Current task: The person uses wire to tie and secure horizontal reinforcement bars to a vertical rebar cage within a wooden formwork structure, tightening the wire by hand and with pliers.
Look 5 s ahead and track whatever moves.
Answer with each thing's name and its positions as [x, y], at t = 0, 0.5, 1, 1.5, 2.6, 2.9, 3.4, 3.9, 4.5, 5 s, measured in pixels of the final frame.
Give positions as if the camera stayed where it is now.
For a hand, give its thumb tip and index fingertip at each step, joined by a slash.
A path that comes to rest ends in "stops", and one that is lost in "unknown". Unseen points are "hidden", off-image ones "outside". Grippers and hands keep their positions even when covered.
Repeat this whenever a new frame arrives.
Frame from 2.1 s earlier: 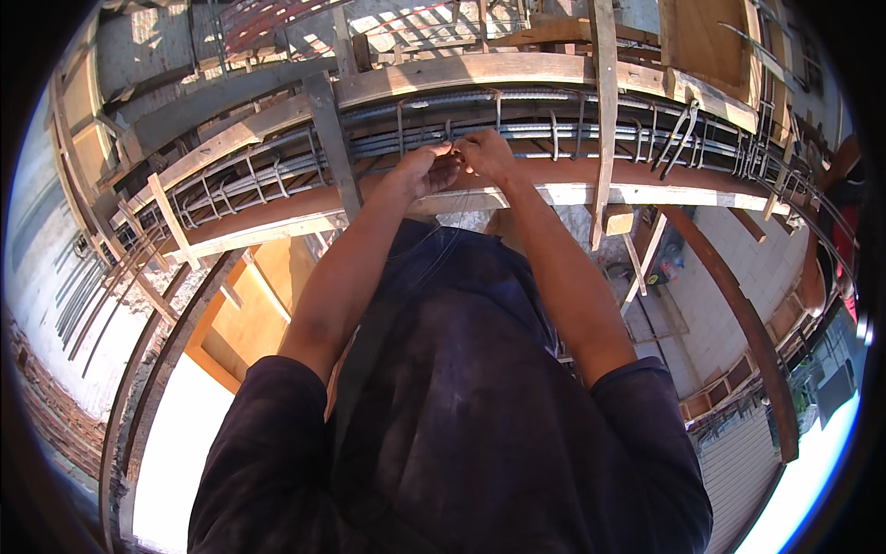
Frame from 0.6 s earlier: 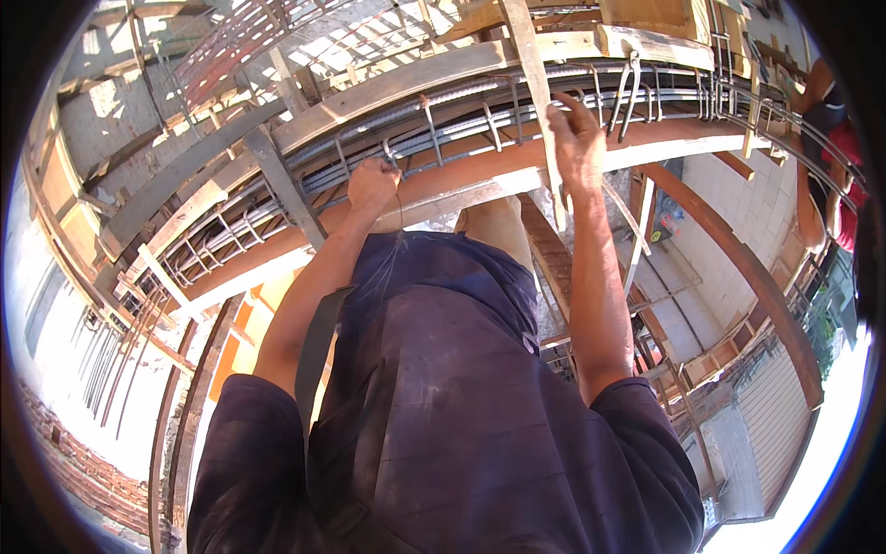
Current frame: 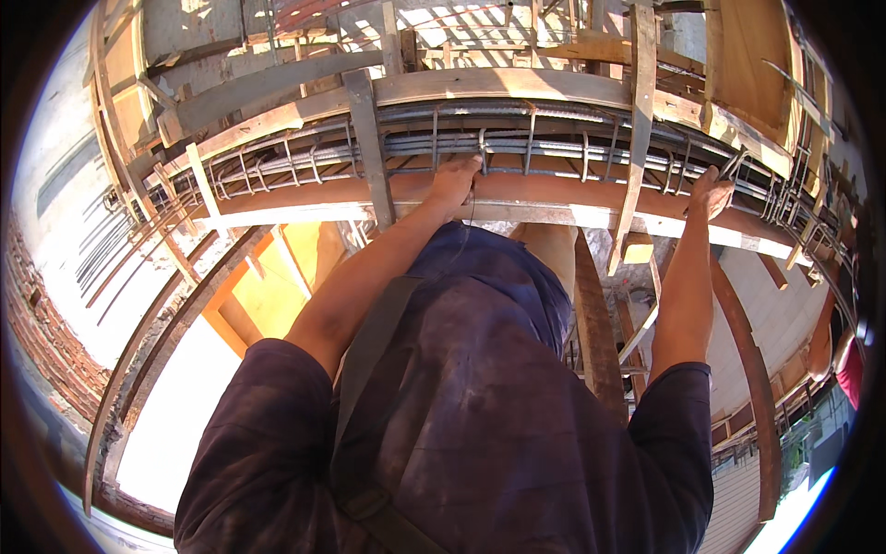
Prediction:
long-handled steel pliers: [723, 175] [569, 207] [516, 169] [517, 200] [535, 198] [517, 203] [532, 200] [523, 201] stops
thin tie wire: [472, 205] [471, 196] [489, 205] [491, 236] [505, 268] [509, 277] [524, 296] [529, 286] [525, 286] [506, 296]
left hand: [476, 161]/[475, 170] [486, 159]/[485, 170] [493, 162]/[489, 161] [503, 158]/[521, 176] [524, 149]/[535, 173] [514, 151]/[518, 173] [514, 153]/[530, 178] [493, 156]/[534, 169] [501, 155]/[510, 172] [498, 163]/[508, 186]
right hand: [714, 168]/[719, 183] [561, 210]/[558, 205] [522, 192]/[524, 162] [499, 186]/[500, 205] [534, 228]/[552, 217] [512, 217]/[512, 232] [528, 230]/[549, 230] [520, 236]/[525, 228] [519, 232]/[522, 237] [522, 225]/[532, 228]

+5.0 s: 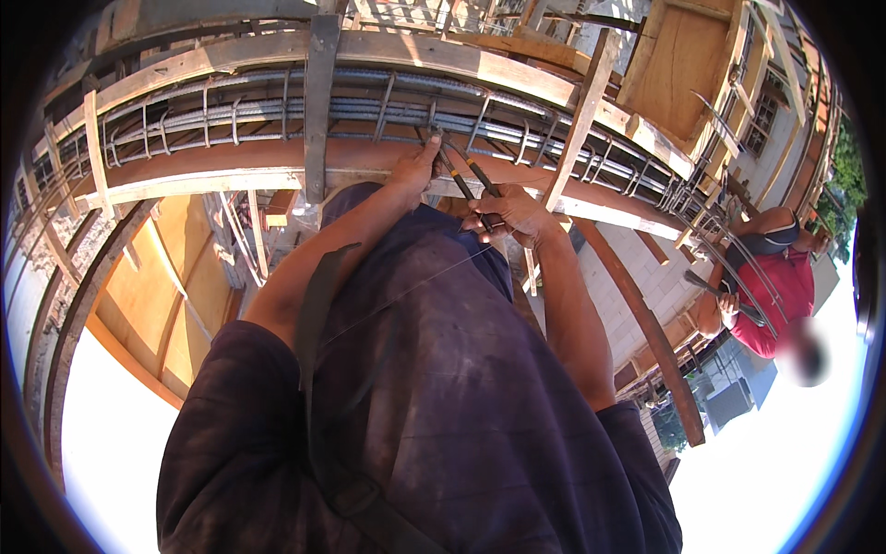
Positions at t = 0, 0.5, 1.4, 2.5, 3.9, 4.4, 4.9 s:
long-handled steel pliers: [464, 176] [456, 180] [455, 170] [503, 173] [469, 159] [455, 161] [465, 171]
thin tie wire: [450, 269] [405, 314] [339, 381] [403, 289] [431, 135] [344, 356] hidden
left hand: [438, 137]/[442, 161] [434, 137]/[442, 159] [442, 142]/[436, 162] [423, 114]/[432, 132] [435, 138]/[437, 145] [437, 138]/[440, 152] [462, 121]/[457, 137]
right hand: [472, 200]/[473, 203] [471, 231]/[463, 224] [476, 148]/[487, 128] [495, 196]/[499, 188] [486, 178]/[481, 165] [460, 188]/[470, 177] [457, 181]/[457, 177]

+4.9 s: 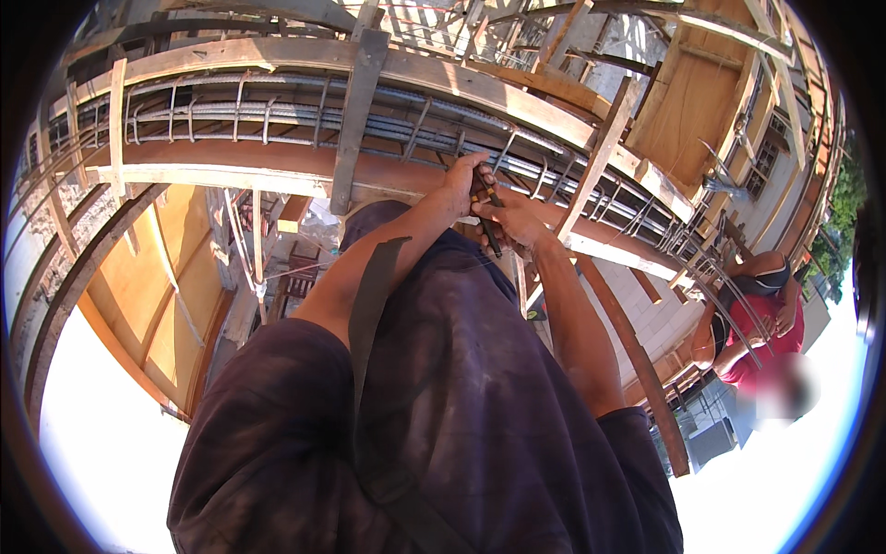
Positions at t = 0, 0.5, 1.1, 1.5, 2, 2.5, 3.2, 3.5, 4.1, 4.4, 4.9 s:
long-handled steel pliers: [486, 201] [494, 186] [497, 190] [501, 196] [499, 200] [500, 200] [520, 206] [547, 167] [577, 191] [571, 221] [614, 265]
thin tie wire: hidden hidden hidden hidden hidden [432, 299] [475, 282] [496, 273] [484, 318] [477, 342] [465, 385]
left hand: [487, 152]/[481, 167] [493, 146]/[494, 168] [496, 150]/[491, 164] [492, 150]/[496, 169] [488, 151]/[491, 170] [489, 152]/[493, 169] [515, 145]/[517, 166] [542, 92]/[543, 121] [547, 15]/[549, 65] [591, 79]/[563, 112] [601, 184]/[601, 175]
right hand: [479, 210]/[478, 205] [494, 212]/[503, 210] [509, 231]/[515, 179] [499, 210]/[502, 205] [500, 226]/[514, 198] [495, 223]/[512, 202] [515, 263]/[539, 243] [531, 241]/[528, 239] [483, 262]/[480, 252] [542, 259]/[539, 227] [543, 256]/[557, 236]

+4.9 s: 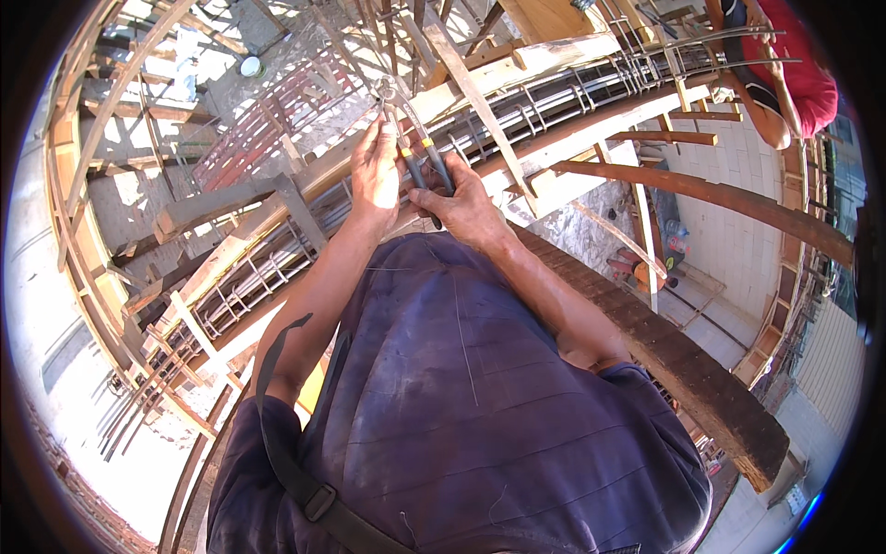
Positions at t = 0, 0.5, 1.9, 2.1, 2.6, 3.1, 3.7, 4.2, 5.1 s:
long-handled steel pliers: [415, 148] [429, 147] [570, 110] [573, 98] [573, 85] [580, 83] [574, 91] stops
thin tie wire: [464, 339] [410, 128] hidden hidden hidden hidden [423, 202] [417, 237] [444, 160]
left hand: [386, 122]/[400, 115] [406, 126]/[413, 118] [244, 143]/[241, 140] [290, 173]/[289, 169] [312, 174]/[311, 170] [346, 164]/[345, 160] [414, 206]/[413, 201] [403, 238]/[401, 233] [416, 146]/[422, 146]
right hand: [410, 196]/[419, 176] [420, 139]/[418, 126] [567, 105]/[583, 104] [563, 104]/[577, 98] [565, 86]/[581, 82] [566, 75]/[590, 80] [434, 206]/[428, 206] [434, 234]/[429, 234] [461, 167]/[461, 170]

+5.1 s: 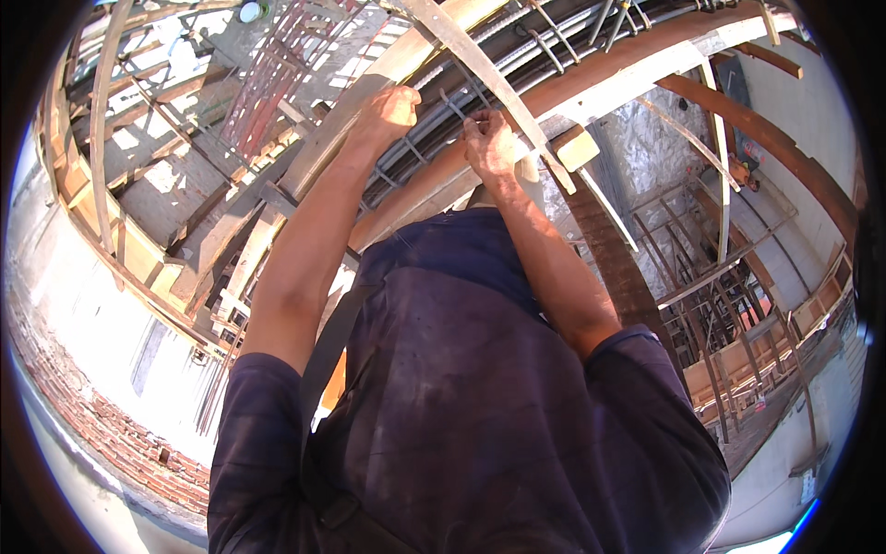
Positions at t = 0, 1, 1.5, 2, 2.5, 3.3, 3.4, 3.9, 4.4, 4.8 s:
thin tie wire: [446, 114] [446, 113] [451, 117] [455, 122] [454, 142] [461, 118] [457, 119] [476, 117] [449, 119] [456, 122]
left hand: [405, 105]/[415, 100] [425, 108]/[434, 103] [436, 106]/[430, 107] [449, 121]/[447, 123] [464, 161]/[464, 149] [447, 116]/[452, 119] [446, 114]/[451, 118] [453, 115]/[451, 115] [449, 122]/[441, 126] [453, 126]/[446, 120]
right hand: [468, 122]/[472, 119] [467, 109]/[471, 118] [469, 111]/[471, 117] [445, 125]/[446, 124] [459, 127]/[446, 123] [471, 122]/[473, 118] [470, 130]/[472, 126] [436, 135]/[434, 135] [456, 126]/[460, 123] [593, 4]/[635, 16]

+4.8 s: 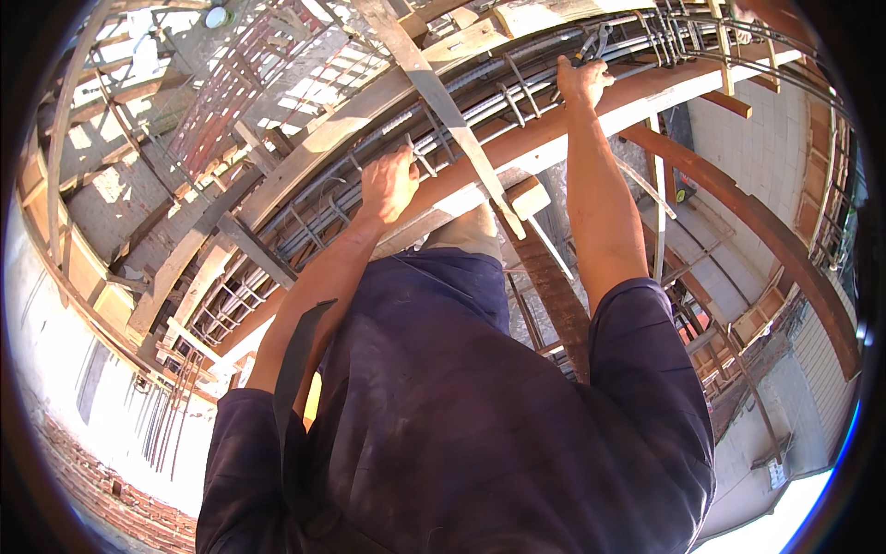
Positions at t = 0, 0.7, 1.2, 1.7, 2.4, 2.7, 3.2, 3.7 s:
long-handled steel pliers: [587, 55] [463, 193] [442, 179] [456, 194] [448, 201] [458, 203] [449, 202] [452, 209]
thin tie wire: [415, 166] [425, 168] [429, 166] [435, 165] [535, 295] hidden hidden hidden
left hand: [413, 170]/[406, 164] [415, 166]/[422, 169] [427, 164]/[426, 167] [433, 156]/[443, 170] [458, 158]/[466, 175] [465, 152]/[472, 170] [464, 157]/[475, 171] [467, 165]/[476, 171]
right hand: [559, 58]/[596, 69] [464, 201]/[463, 178] [457, 197]/[452, 174] [445, 193]/[450, 199] [454, 222]/[461, 228] [470, 229]/[481, 184] [458, 230]/[470, 233] [462, 246]/[471, 242]

